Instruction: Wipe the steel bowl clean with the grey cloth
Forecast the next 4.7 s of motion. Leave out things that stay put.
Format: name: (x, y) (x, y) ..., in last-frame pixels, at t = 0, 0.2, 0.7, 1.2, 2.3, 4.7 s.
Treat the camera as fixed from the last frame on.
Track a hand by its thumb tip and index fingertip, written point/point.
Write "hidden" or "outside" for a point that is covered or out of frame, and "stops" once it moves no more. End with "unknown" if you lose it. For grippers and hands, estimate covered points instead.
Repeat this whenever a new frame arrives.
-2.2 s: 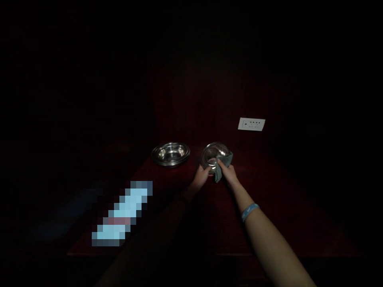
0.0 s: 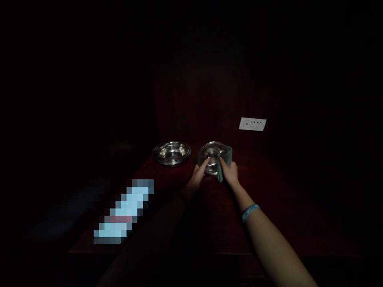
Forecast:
left hand: (210, 158)/(209, 156) (202, 154)/(204, 153) (203, 153)/(212, 152) (216, 163)/(216, 158) (206, 157)/(208, 153) (208, 161)/(208, 160)

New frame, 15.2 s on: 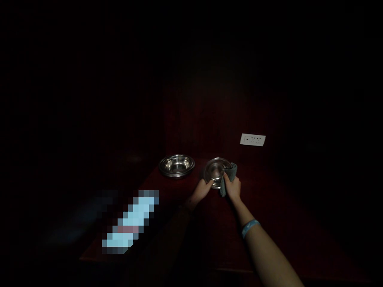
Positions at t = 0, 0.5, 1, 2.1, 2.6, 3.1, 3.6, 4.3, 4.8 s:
small steel bowl: (218, 173) (220, 179) (215, 191) (208, 200) stops
grey cloth: (228, 175) (231, 185) (228, 196) hidden hidden hidden (222, 203) stops
right hand: (224, 174)/(224, 176) (227, 180)/(224, 183) (225, 194)/(223, 193) unknown

